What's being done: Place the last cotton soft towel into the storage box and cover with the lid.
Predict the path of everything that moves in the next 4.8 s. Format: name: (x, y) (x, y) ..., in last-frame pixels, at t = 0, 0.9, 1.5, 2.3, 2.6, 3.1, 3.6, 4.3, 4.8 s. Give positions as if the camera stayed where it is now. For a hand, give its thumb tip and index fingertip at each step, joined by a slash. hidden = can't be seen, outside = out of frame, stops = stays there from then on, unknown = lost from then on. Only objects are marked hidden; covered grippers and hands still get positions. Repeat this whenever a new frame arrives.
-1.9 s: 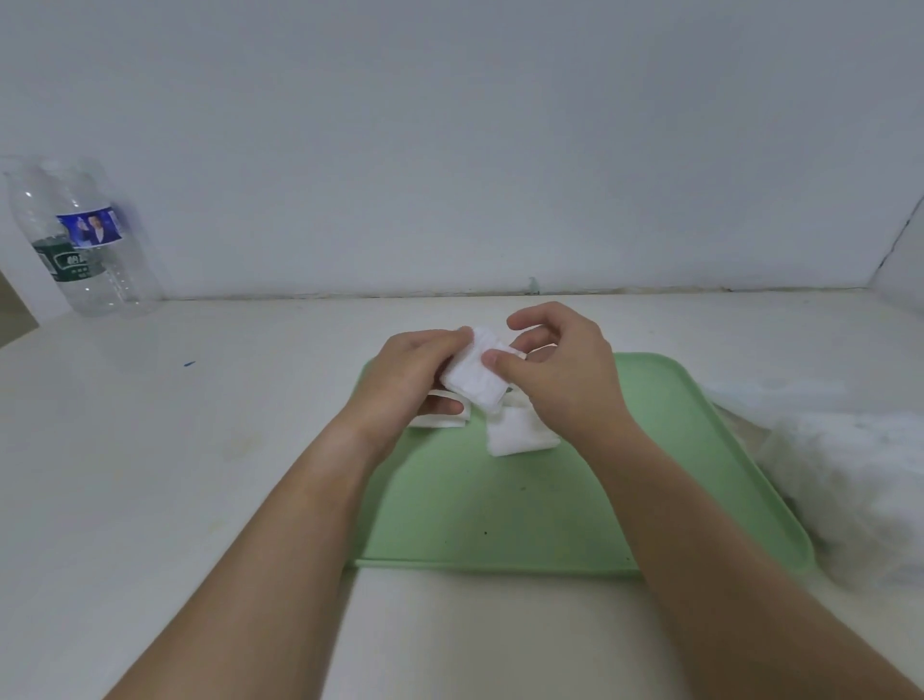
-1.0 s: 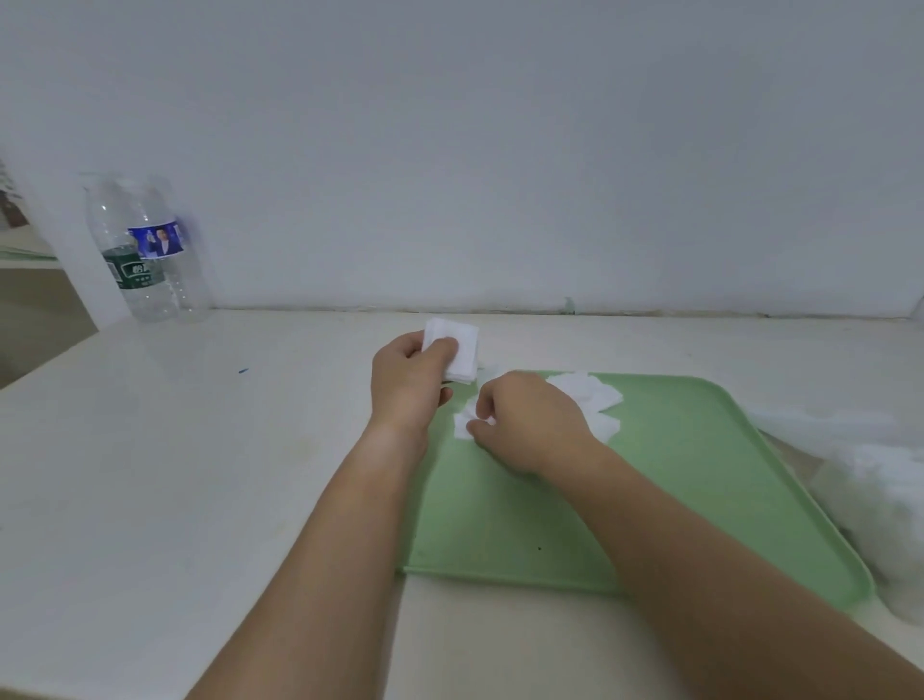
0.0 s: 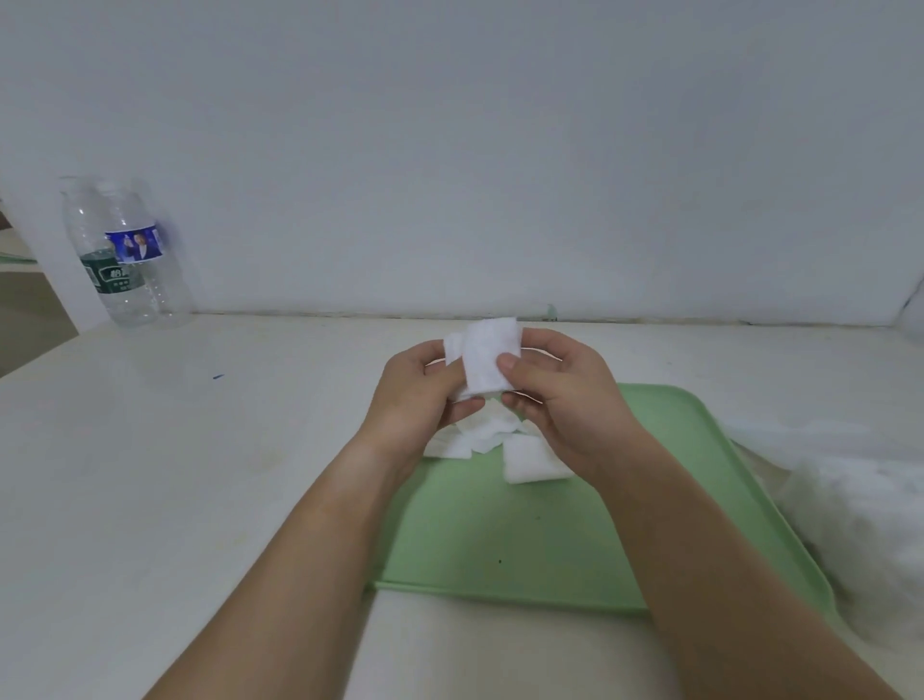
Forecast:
stack of white cotton pads: (462, 364) (488, 366) (414, 346) (421, 351) (440, 358) (475, 361) (439, 355) (431, 353) (423, 352)
white cotton pad: (449, 445) (449, 445) (438, 442) (487, 367) (471, 362) (481, 359) hidden hidden hidden
white cotton pad: (491, 424) (491, 424) (491, 424) (491, 424) (491, 424) (491, 424) (491, 424) (469, 434) (465, 411)
left hand: (479, 358)/(483, 349) (467, 334)/(497, 355) (412, 345)/(408, 331) (417, 350)/(414, 337) (457, 349)/(453, 342) (464, 355)/(479, 352) (441, 351)/(436, 344) (430, 348)/(431, 346) (423, 348)/(424, 346)
right hand: (500, 359)/(499, 341) (495, 363)/(518, 360) (440, 456)/(433, 438) (485, 382)/(482, 360) (482, 363)/(478, 355) (489, 359)/(492, 356) (501, 361)/(500, 368) (493, 422)/(486, 430) (483, 405)/(482, 414)

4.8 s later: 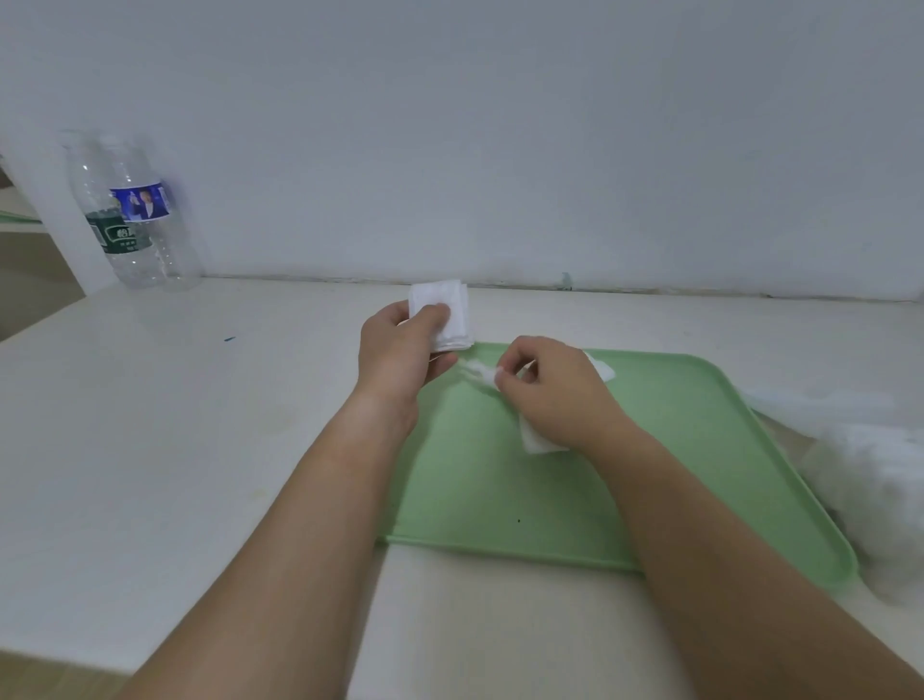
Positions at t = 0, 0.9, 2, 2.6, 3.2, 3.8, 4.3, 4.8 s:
stack of white cotton pads: (440, 315) (470, 331) (494, 335) (474, 329) (511, 346) (433, 315) (436, 320) (458, 329)
white cotton pad: (484, 374) (533, 355) (518, 357) (522, 313) (516, 345) hidden hidden hidden
white cotton pad: hidden (465, 417) (465, 417) (465, 417) (465, 417) (450, 417) (485, 366) (506, 332)
left hand: (440, 310)/(441, 308) (477, 333)/(478, 325) (503, 328)/(510, 334) (476, 325)/(486, 323) (499, 314)/(522, 327) (435, 315)/(434, 316) (439, 324)/(445, 323) (468, 327)/(476, 328)
right hand: (500, 370)/(500, 378) (544, 335)/(526, 317) (528, 321)/(531, 298) (537, 308)/(530, 294) (527, 321)/(539, 320) (466, 419)/(440, 406) (497, 352)/(493, 342) (510, 328)/(504, 320)

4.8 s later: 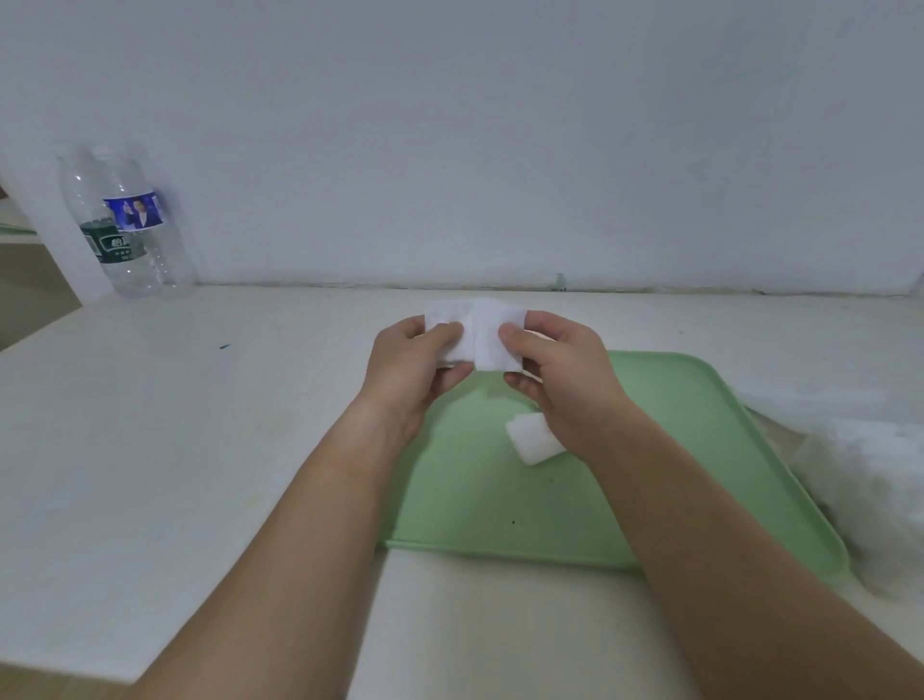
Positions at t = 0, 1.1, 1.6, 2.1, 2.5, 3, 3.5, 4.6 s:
stack of white cotton pads: (450, 332) (590, 326) outside outside outside outside outside hidden
white cotton pad: (498, 335) (604, 322) hidden hidden hidden hidden hidden hidden
left hand: (461, 331)/(469, 331) (587, 346)/(594, 308) outside outside outside outside outside (510, 435)/(522, 403)
right hand: (503, 331)/(496, 323) (590, 327)/(588, 309) outside outside outside outside outside (669, 411)/(630, 418)

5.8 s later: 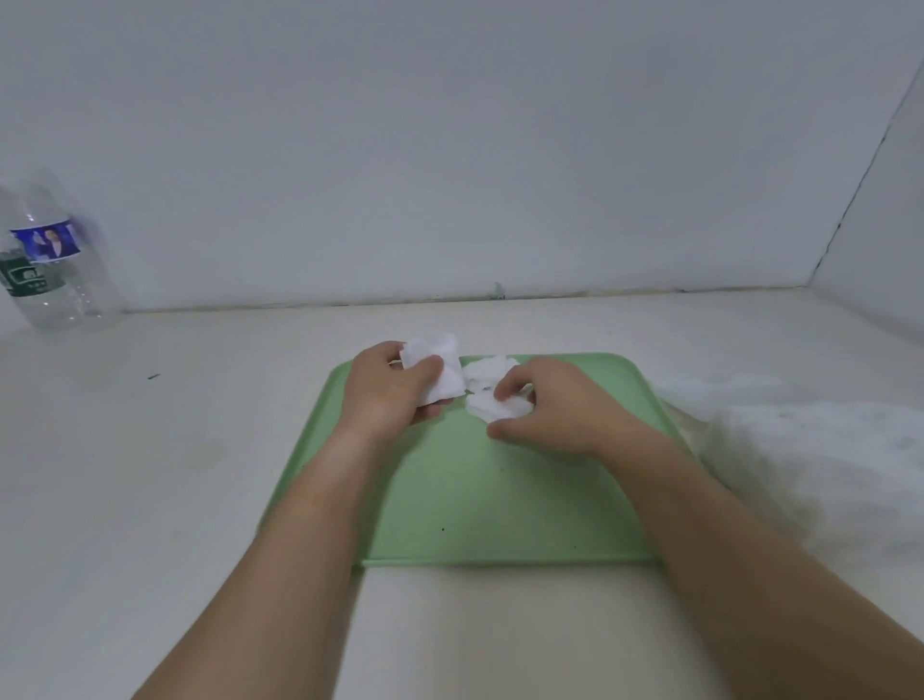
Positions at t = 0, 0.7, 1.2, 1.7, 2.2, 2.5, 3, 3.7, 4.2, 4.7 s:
thick stack of white cotton pads: (435, 368) (455, 381) (474, 400) (477, 404) (499, 417) (502, 417) (408, 351) (423, 358) (462, 358) (473, 365)
white cotton pad: (498, 406) (518, 363) (494, 375) (511, 374) (507, 413) (507, 410) hidden hidden hidden hidden
white cotton pad: (489, 372) (489, 372) (489, 372) (489, 372) (489, 372) (489, 372) (489, 372) (503, 358) (495, 351) (480, 359)
left hand: (432, 361)/(431, 358) (458, 374)/(461, 371) (483, 381)/(484, 376) (482, 393)/(484, 387) (501, 408)/(513, 401) (508, 399)/(516, 401) (408, 351)/(405, 346) (426, 359)/(424, 351) (480, 367)/(476, 350) (459, 349)/(473, 360)
right hand: (494, 428)/(496, 400) (527, 363)/(518, 353) (497, 381)/(490, 368) (512, 366)/(500, 368) (504, 413)/(515, 394) (501, 397)/(527, 391) (509, 348)/(495, 340) (509, 367)/(492, 354) (501, 357)/(495, 351) (486, 366)/(501, 364)

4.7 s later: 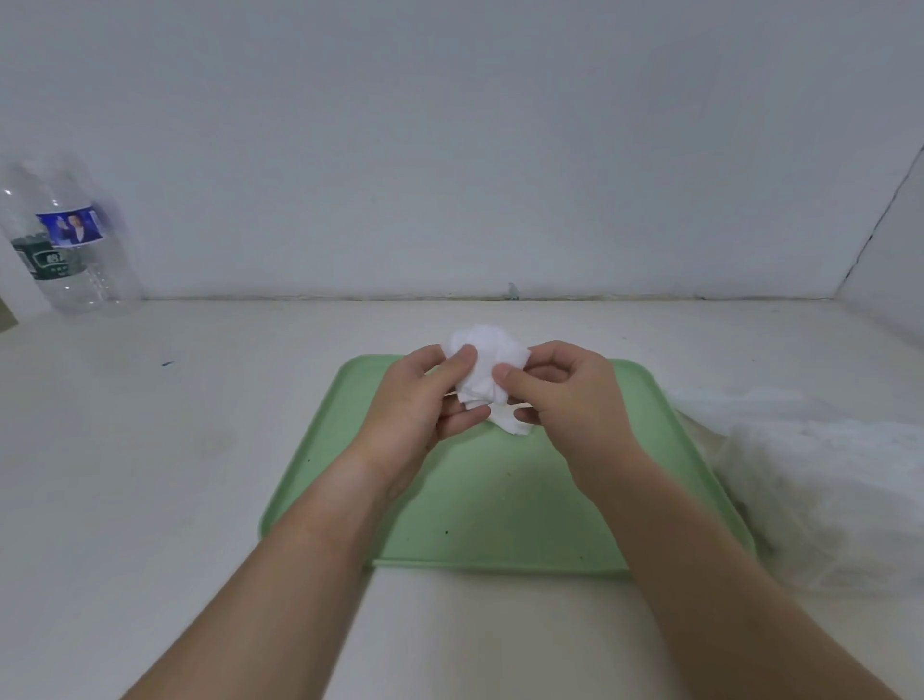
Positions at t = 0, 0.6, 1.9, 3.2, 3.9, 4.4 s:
thick stack of white cotton pads: (484, 367) (478, 375) (437, 360) (440, 363) (444, 369) (496, 378)
white cotton pad: (491, 361) (492, 373) (512, 354) hidden hidden hidden
white cotton pad: (511, 419) (511, 419) (511, 419) (506, 414) (500, 349) (499, 376)
left hand: (470, 350)/(484, 361) (475, 361)/(488, 365) (439, 355)/(441, 356) (437, 356)/(441, 360) (453, 361)/(447, 356) (478, 352)/(498, 362)
right hand: (497, 368)/(512, 367) (506, 367)/(501, 366) (510, 355)/(528, 330) (527, 382)/(544, 392) (497, 357)/(494, 342) (500, 372)/(532, 359)

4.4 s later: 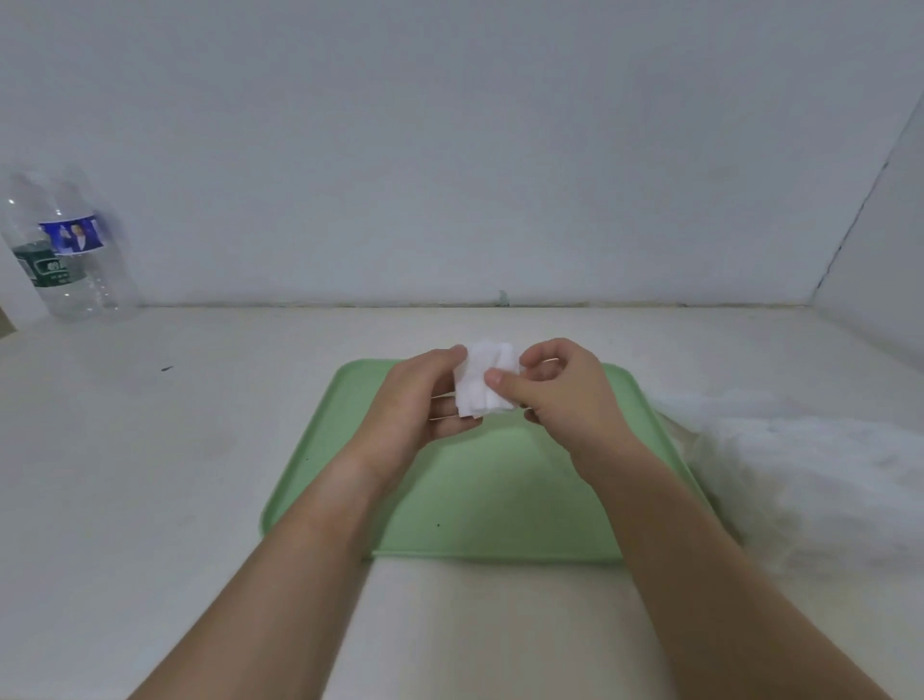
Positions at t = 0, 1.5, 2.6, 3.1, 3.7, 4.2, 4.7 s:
thick stack of white cotton pads: (485, 380) (917, 415) (796, 500) (813, 490) hidden hidden hidden
clear plastic storage box: (811, 486) (811, 486) (811, 486) (811, 486) (811, 486) (811, 486) (830, 492)
clear plastic box lid: (722, 406) hidden hidden hidden hidden hidden (769, 394)
left hand: (468, 356)/(486, 365) (825, 537)/(777, 451) (757, 481)/(748, 434) (753, 470)/(755, 426) (811, 503)/(760, 440) (849, 496)/(793, 425) (831, 453)/(763, 464)
right hand: (488, 374)/(518, 362) (914, 447)/(917, 421) (859, 520)/(798, 512) (850, 511)/(863, 523) (816, 507)/(798, 511) (854, 479)/(835, 416) outside

